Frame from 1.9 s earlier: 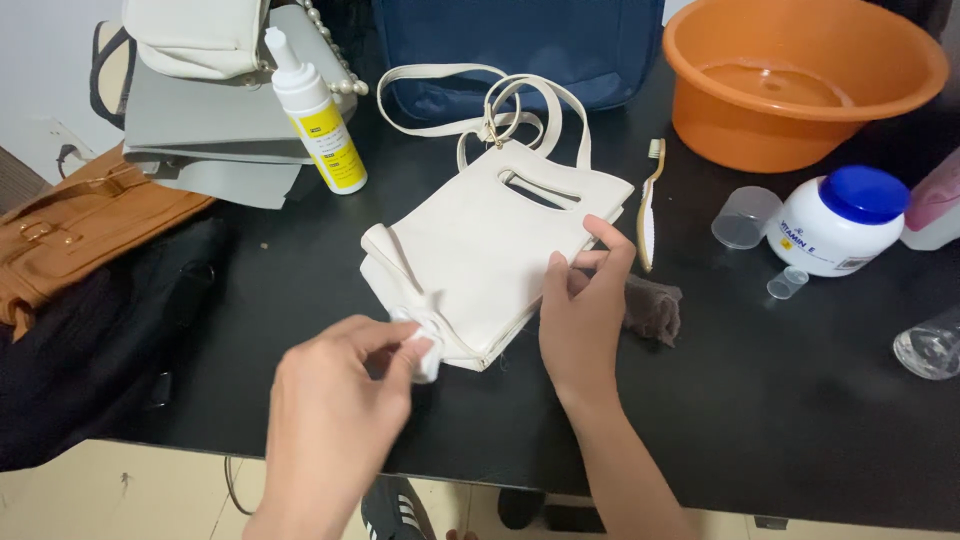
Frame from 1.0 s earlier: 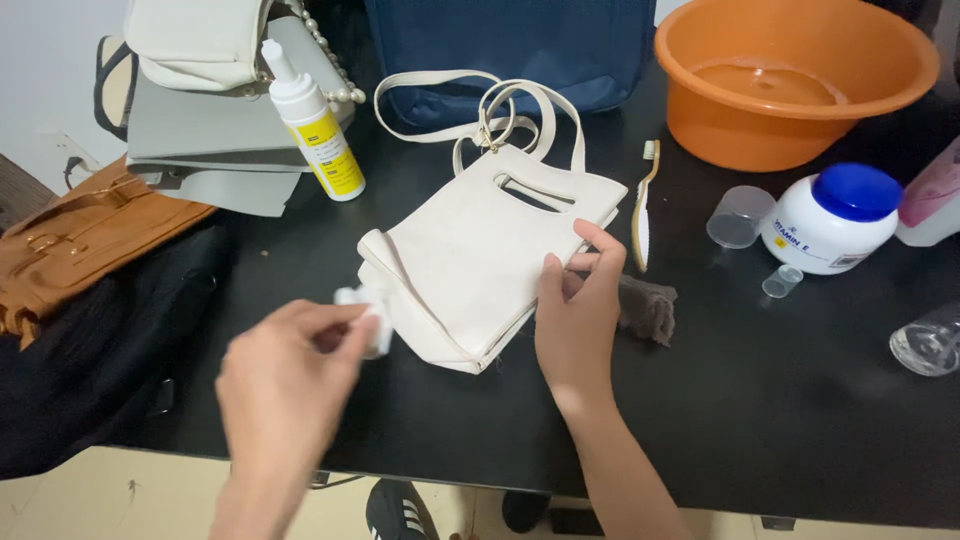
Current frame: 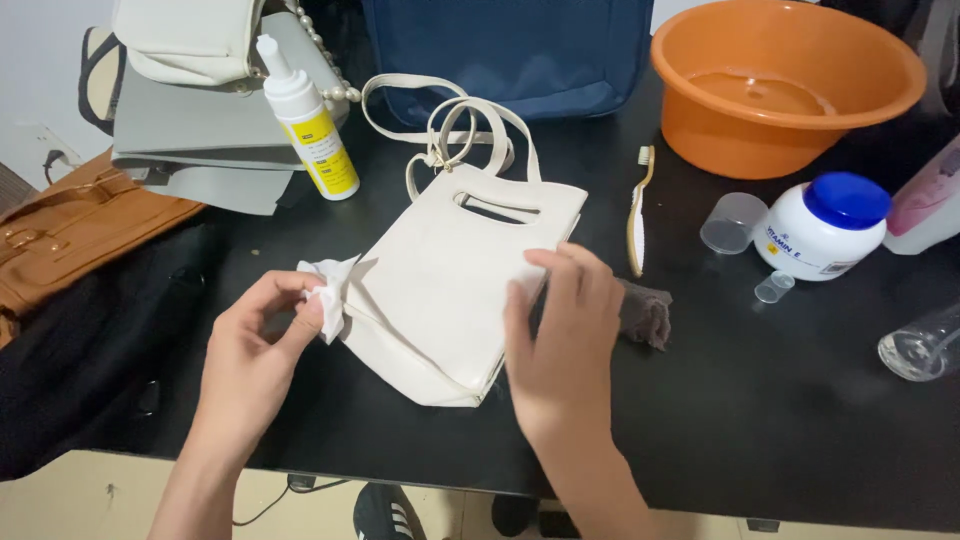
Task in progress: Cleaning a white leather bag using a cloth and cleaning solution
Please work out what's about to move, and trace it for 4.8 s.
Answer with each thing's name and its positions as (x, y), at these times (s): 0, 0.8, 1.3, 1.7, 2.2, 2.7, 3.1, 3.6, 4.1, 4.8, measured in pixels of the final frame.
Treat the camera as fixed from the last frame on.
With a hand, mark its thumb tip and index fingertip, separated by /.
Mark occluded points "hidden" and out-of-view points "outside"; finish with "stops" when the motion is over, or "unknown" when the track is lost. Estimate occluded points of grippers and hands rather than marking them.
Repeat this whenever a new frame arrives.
white leather bag with cutout handle: (454, 282) (438, 290) (424, 276) (453, 232) (468, 223) stops
crumpled white wipe: (329, 293) (307, 321) (333, 327) (419, 353) (362, 289) (370, 296) (371, 299) (459, 295) (456, 296) (452, 297)
left hand: (322, 302)/(327, 299) (295, 322)/(293, 321) (319, 327)/(318, 325) (402, 353)/(405, 353) (354, 274)/(352, 284) (361, 288)/(358, 284) (363, 291)/(361, 289) (459, 290)/(466, 285) (374, 222)/(371, 238) (444, 333)/(468, 315)
right hand: (516, 289)/(529, 260) (426, 407)/(435, 381) (521, 349)/(474, 344) (559, 275)/(531, 262) (447, 308)/(470, 274) (470, 279)/(482, 265) (472, 252)/(492, 255) (479, 246)/(492, 256) (480, 251)/(492, 261) (478, 254)/(491, 263)

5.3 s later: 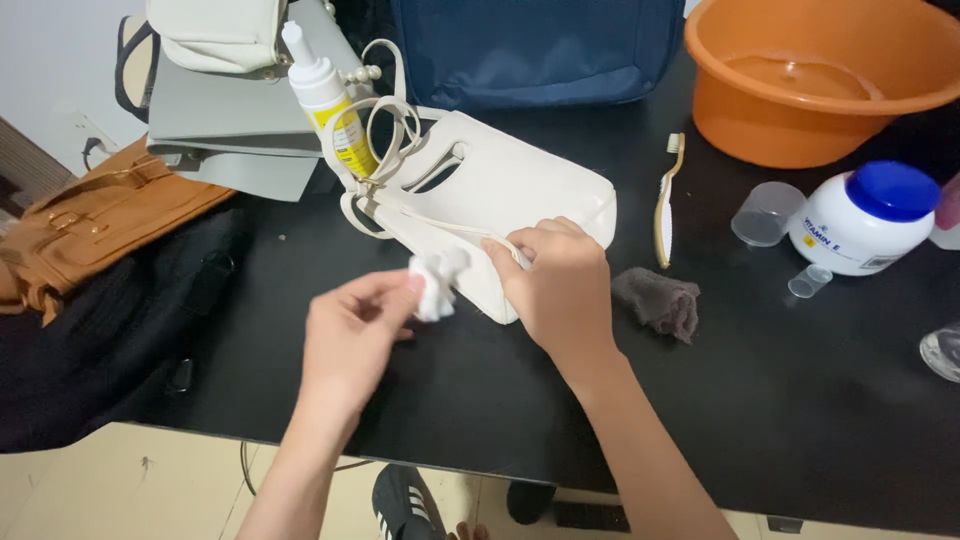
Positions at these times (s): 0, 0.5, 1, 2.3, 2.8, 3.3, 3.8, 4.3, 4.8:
white leather bag with cutout handle: (494, 206) (493, 207) (493, 207) (492, 230) (483, 232) (488, 233) (477, 244) stops
crumpled white wipe: (437, 282) (388, 219) (459, 255) (416, 196) (460, 274) (483, 280) (512, 288) (569, 253) (571, 256)
left hand: (420, 290)/(425, 281) (360, 203)/(364, 194) (459, 247)/(450, 230) (385, 200)/(403, 182) (433, 264)/(464, 262) (455, 274)/(483, 273) (509, 292)/(515, 288) (528, 236)/(557, 247) (557, 260)/(554, 254)
right hand: (495, 241)/(511, 249) (499, 240)/(511, 254) (492, 242)/(506, 252) (509, 301)/(504, 263) (557, 279)/(594, 231) (557, 280)/(607, 217) (558, 292)/(603, 228) (555, 295)/(608, 223) (557, 290)/(601, 230)

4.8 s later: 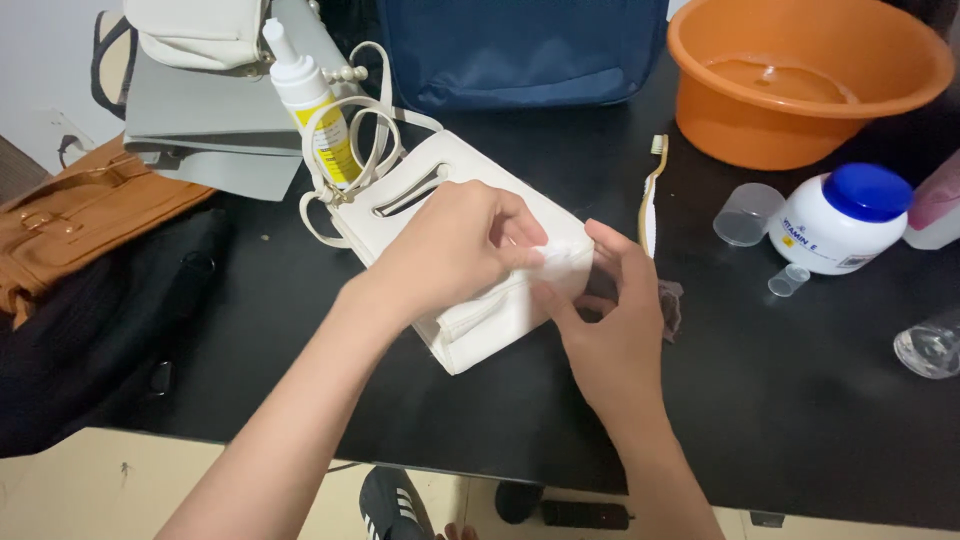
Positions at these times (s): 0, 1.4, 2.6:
crumpled white wipe: (555, 255) (441, 141) (418, 183)
left hand: (541, 260)/(538, 254) (415, 139)/(413, 150) (388, 175)/(384, 184)

